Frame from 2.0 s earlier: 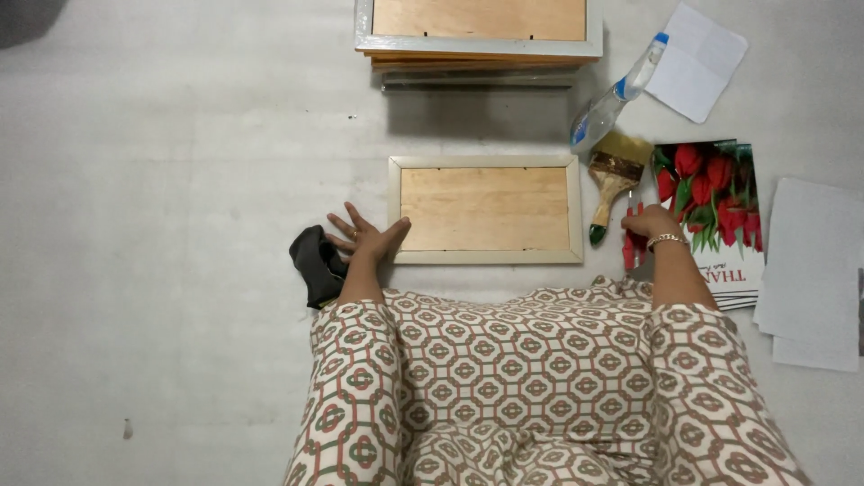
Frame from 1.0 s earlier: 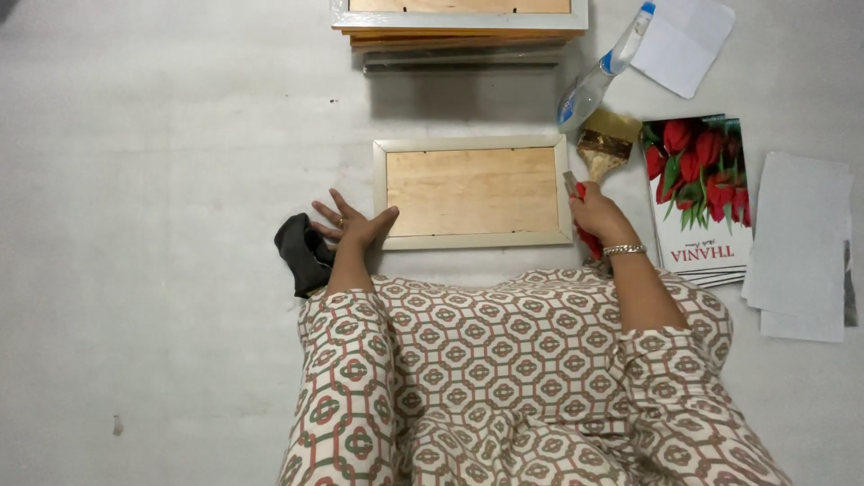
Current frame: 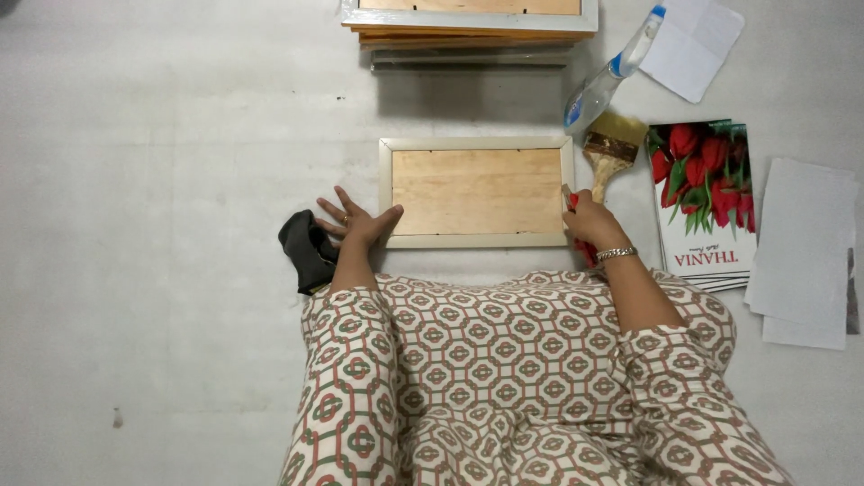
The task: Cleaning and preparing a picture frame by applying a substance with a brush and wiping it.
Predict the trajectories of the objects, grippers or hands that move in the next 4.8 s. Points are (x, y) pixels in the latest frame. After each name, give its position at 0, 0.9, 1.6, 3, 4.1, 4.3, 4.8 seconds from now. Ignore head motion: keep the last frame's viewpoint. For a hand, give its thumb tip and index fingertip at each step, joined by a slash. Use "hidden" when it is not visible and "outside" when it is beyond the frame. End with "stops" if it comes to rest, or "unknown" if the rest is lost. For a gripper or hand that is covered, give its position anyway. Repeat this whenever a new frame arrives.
red utility knife: (578, 221) (583, 203) (574, 199) (560, 196) (556, 198) stops
left hand: (402, 205)/(335, 188) (399, 204)/(332, 187) (479, 230)/(468, 174) (503, 153)/(503, 150) (409, 155)/(411, 147) (413, 156)/(414, 152) (444, 167)/(446, 162)
right hand: (566, 214)/(578, 204) (579, 202)/(579, 200) (571, 197)/(569, 199) (540, 199)/(555, 199) (536, 203)/(548, 200) stops

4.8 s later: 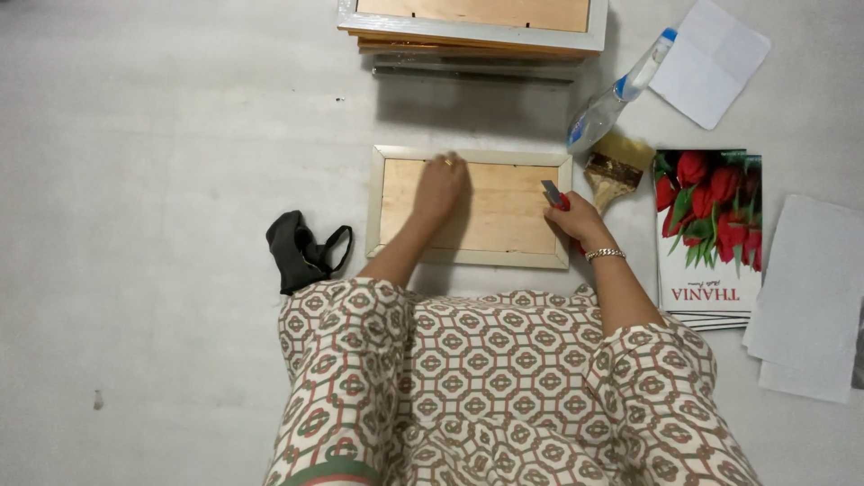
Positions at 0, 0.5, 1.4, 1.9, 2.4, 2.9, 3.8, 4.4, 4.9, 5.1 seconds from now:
red utility knife: (563, 208) (564, 208) (574, 214) (578, 217) (565, 222) (558, 233) (572, 214) (561, 214) (560, 217) (576, 224)
left hand: (456, 175)/(459, 170) (513, 253)/(512, 248) (432, 241)/(429, 239) (432, 240)/(430, 238) (431, 243)/(428, 238) (463, 231)/(449, 189) (430, 201)/(374, 175) (515, 270)/(548, 242) (522, 257)/(561, 243) (517, 265)/(567, 240)
right hand: (544, 214)/(556, 210) (543, 213)/(556, 210) (551, 203)/(564, 203) (557, 206)/(568, 206) (538, 218)/(560, 211) (543, 220)/(561, 210) (568, 195)/(568, 214) (558, 203)/(558, 226) (555, 201)/(558, 222) (551, 195)/(560, 207)

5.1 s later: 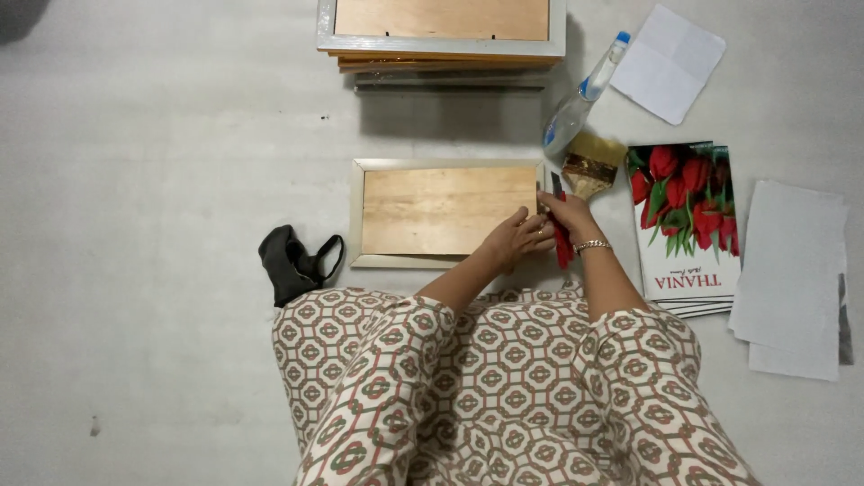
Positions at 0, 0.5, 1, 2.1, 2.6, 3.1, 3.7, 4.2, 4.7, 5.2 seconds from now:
red utility knife: (560, 223) (566, 202) (564, 194) (565, 199) (572, 196) (528, 206) (517, 221) (517, 217) (534, 212) (536, 215)
plywood backing board: (450, 211) (464, 206) (456, 180) (447, 86) stops
white paper insert sheet: hidden hidden (392, 212) (392, 212) (392, 212) (392, 212) (392, 212) (392, 195) (379, 199) (375, 203)
left hand: (506, 266)/(552, 239) (476, 230)/(462, 192) (368, 170)/(367, 171) (373, 157)/(345, 155) (366, 157)/(346, 154) (384, 216)/(382, 212) (388, 217)/(359, 196) (389, 221)/(371, 197) (401, 226)/(376, 201) (407, 226)/(382, 202)
right hand: (534, 195)/(543, 207) (547, 189)/(561, 186) (545, 180)/(564, 179) (554, 193)/(566, 181) (555, 179)/(568, 163) (523, 219)/(529, 210) (505, 227)/(526, 199) (511, 225)/(523, 207) (514, 214)/(523, 209) (516, 217)/(525, 210)

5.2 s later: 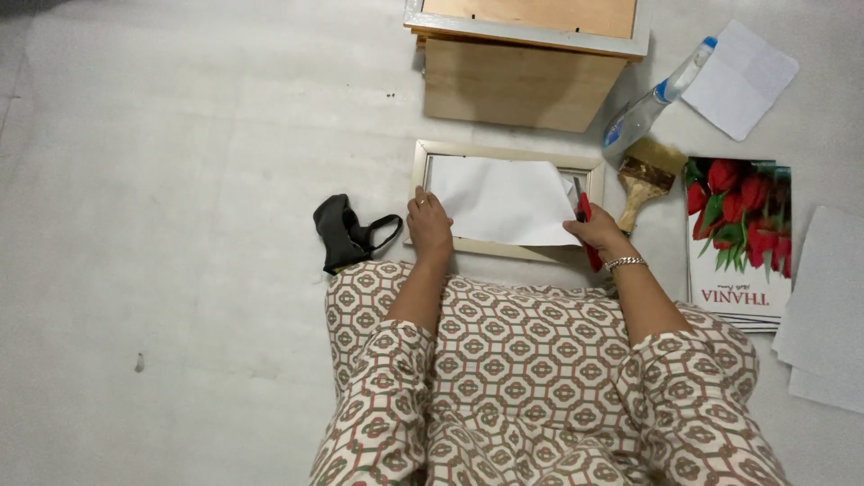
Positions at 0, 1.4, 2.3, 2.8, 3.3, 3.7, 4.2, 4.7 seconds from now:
red utility knife: (587, 225) (584, 217) (628, 219) (642, 230) (663, 245) stops
white paper insert sheet: (502, 201) (418, 123) (423, 129) (600, 172) (780, 257) (828, 296) (828, 308) (828, 308)
wide paintbrush with wooden handle: (644, 185) (644, 185) (644, 185) (644, 185) (644, 185) (644, 185) (644, 185) (662, 178)
left hand: (450, 222)/(428, 195) (355, 179)/(352, 174) (462, 180)/(458, 202) (573, 272)/(558, 250) (496, 208)/(490, 197) (462, 194)/(458, 188) (459, 189)/(455, 183) (425, 184)/(420, 179)
right hand: (563, 225)/(573, 219) (560, 219)/(559, 199) (617, 221)/(642, 215) (645, 169)/(624, 173) (833, 248)/(839, 247) outside (673, 201)/(674, 200) (649, 209)/(678, 194)

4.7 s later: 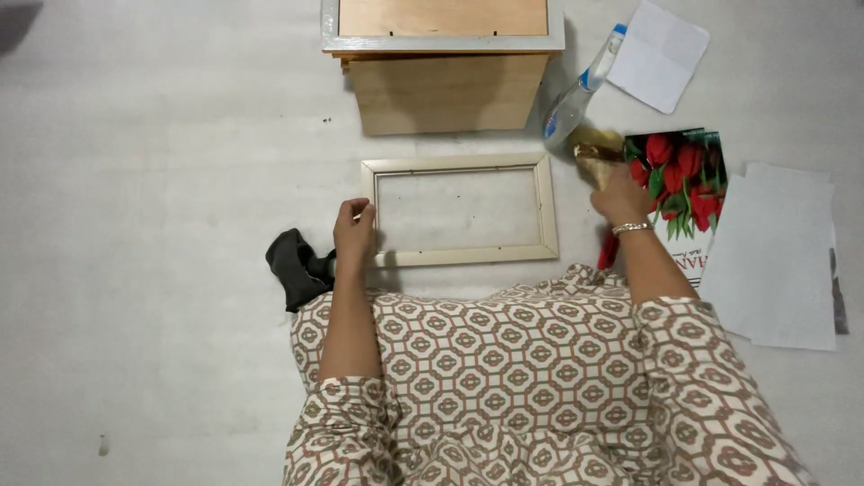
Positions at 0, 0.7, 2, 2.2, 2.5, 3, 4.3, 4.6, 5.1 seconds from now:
wide paintbrush with wooden handle: (602, 165) (560, 187) (453, 214) (456, 170) (423, 214) (412, 204) (536, 186) (542, 214) (504, 184)
left hand: (373, 206)/(367, 201) (368, 207)/(367, 204) (358, 209)/(360, 207) (357, 209)/(359, 206) (348, 211)/(347, 208) (347, 208)/(339, 208) (349, 213)/(344, 210) stops
right hand: (596, 196)/(621, 177) (551, 194)/(554, 173) (452, 219)/(451, 205) (448, 184)/(449, 166) (419, 219)/(421, 207) (405, 210)/(408, 196) (550, 194)/(545, 180) (539, 215)/(547, 206) (500, 195)/(504, 176)

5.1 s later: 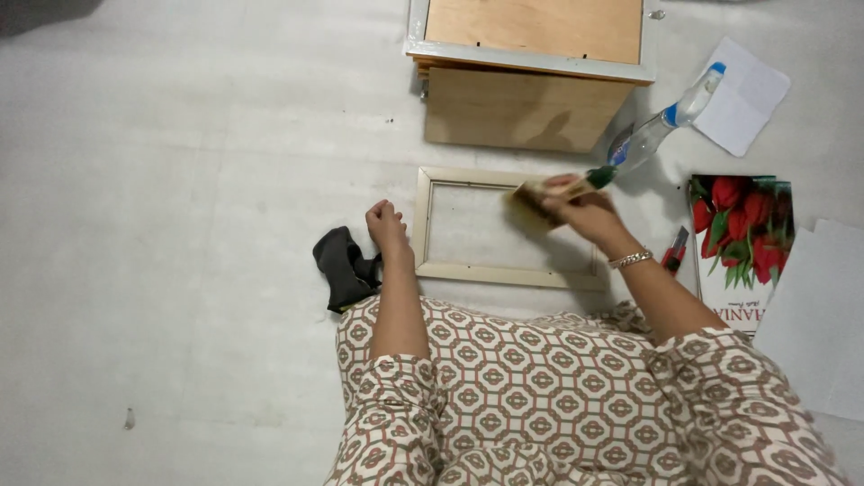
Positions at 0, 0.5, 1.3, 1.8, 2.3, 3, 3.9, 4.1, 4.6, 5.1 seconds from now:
wide paintbrush with wooden handle: (553, 197) (507, 190) (468, 188) (500, 198) (516, 201) (613, 206) (623, 223) (663, 178) (640, 209) (638, 215)
right hand: (544, 207)/(550, 190) (499, 199)/(503, 182) (459, 195)/(461, 182) (507, 208)/(498, 194) (514, 210)/(515, 190) (598, 211)/(610, 209) (620, 226)/(632, 215) (659, 195)/(663, 169) (640, 220)/(628, 198) (641, 108)/(691, 106)

